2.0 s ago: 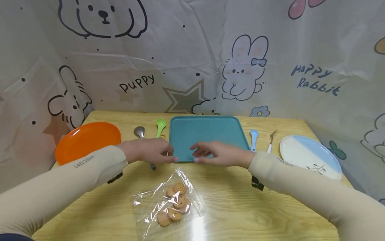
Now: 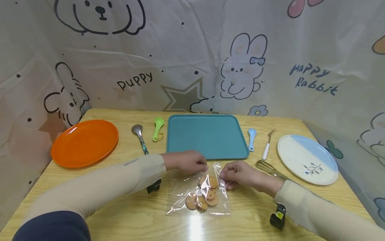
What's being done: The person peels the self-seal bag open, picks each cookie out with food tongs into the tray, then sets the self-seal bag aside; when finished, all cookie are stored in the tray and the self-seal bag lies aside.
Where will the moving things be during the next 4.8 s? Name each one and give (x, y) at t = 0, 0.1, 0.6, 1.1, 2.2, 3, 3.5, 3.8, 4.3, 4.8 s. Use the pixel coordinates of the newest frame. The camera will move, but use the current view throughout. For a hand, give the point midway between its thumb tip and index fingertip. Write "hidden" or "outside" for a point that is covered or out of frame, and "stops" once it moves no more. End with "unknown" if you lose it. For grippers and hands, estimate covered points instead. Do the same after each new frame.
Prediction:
right hand: (221, 177) (221, 177) (217, 162) (218, 164) (226, 175) (228, 184) (231, 188) (232, 193) (233, 199) (236, 200)

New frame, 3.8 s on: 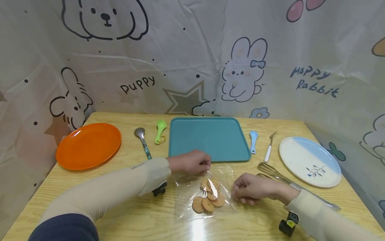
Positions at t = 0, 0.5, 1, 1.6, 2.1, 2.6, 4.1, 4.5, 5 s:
left hand: (207, 169) (207, 169) (207, 168) (207, 169) (207, 169) (207, 170) (190, 182) stops
right hand: (235, 195) (235, 201) (239, 202) (237, 211) (238, 187) (226, 187) (228, 184) (249, 180) (289, 186)

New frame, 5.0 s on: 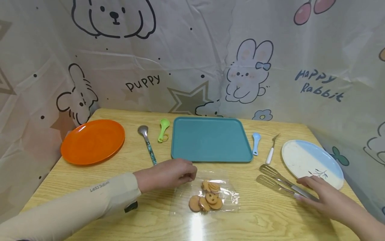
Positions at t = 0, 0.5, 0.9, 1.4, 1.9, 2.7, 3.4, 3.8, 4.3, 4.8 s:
metal food tongs: (293, 188) (292, 187) (293, 178) (276, 188) (262, 188) (254, 186) (253, 185) (252, 185) (282, 180) (234, 144)
swirl cookie: (214, 187) (214, 187) (214, 187) (214, 187) (214, 187) (211, 183) (211, 181) (210, 180) (237, 171) (204, 132)
right hand: (290, 189) (288, 189) (292, 178) (278, 190) (264, 191) (256, 189) (253, 187) (252, 187) (281, 182) (234, 146)

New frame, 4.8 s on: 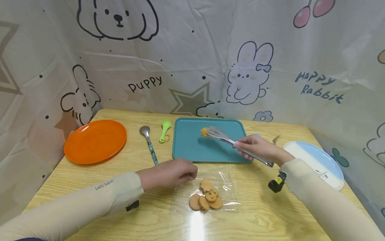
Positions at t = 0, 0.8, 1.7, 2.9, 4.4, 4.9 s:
metal food tongs: (235, 144) (212, 138) (275, 168) (246, 184) (259, 147) (234, 132)
swirl cookie: (205, 133) (188, 128) stops
flower-shaped cookie: (206, 185) (206, 185) (206, 185) (205, 185) (225, 135) (211, 124)
right hand: (234, 146) (211, 138) (275, 170) (247, 187) (254, 151) (233, 135)

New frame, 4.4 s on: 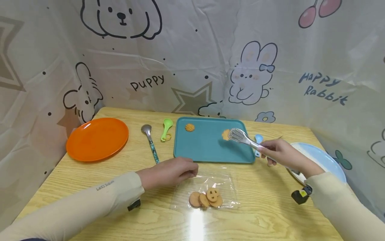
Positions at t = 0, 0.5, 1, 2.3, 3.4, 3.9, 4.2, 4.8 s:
metal food tongs: (260, 148) (235, 132) (233, 136) (282, 174) (251, 185) (248, 185) (264, 181) (271, 146)
flower-shaped cookie: (227, 135) (213, 124) (210, 128) stops
smiley-face cookie: (212, 195) (212, 195) (212, 195) (212, 195) (212, 195) (212, 189) (227, 183) (240, 133)
right hand: (256, 152) (235, 136) (232, 138) (279, 175) (252, 187) (249, 187) (266, 183) (268, 149)

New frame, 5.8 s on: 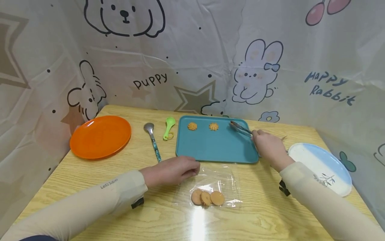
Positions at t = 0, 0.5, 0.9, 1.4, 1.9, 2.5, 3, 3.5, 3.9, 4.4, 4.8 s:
metal food tongs: (251, 135) (250, 136) (252, 137) (265, 138) (281, 173) (270, 185) (258, 189) (259, 192) (253, 191) stops
right hand: (251, 138) (250, 138) (252, 141) (260, 141) (279, 174) (271, 187) (260, 192) (261, 193) (253, 191) stops

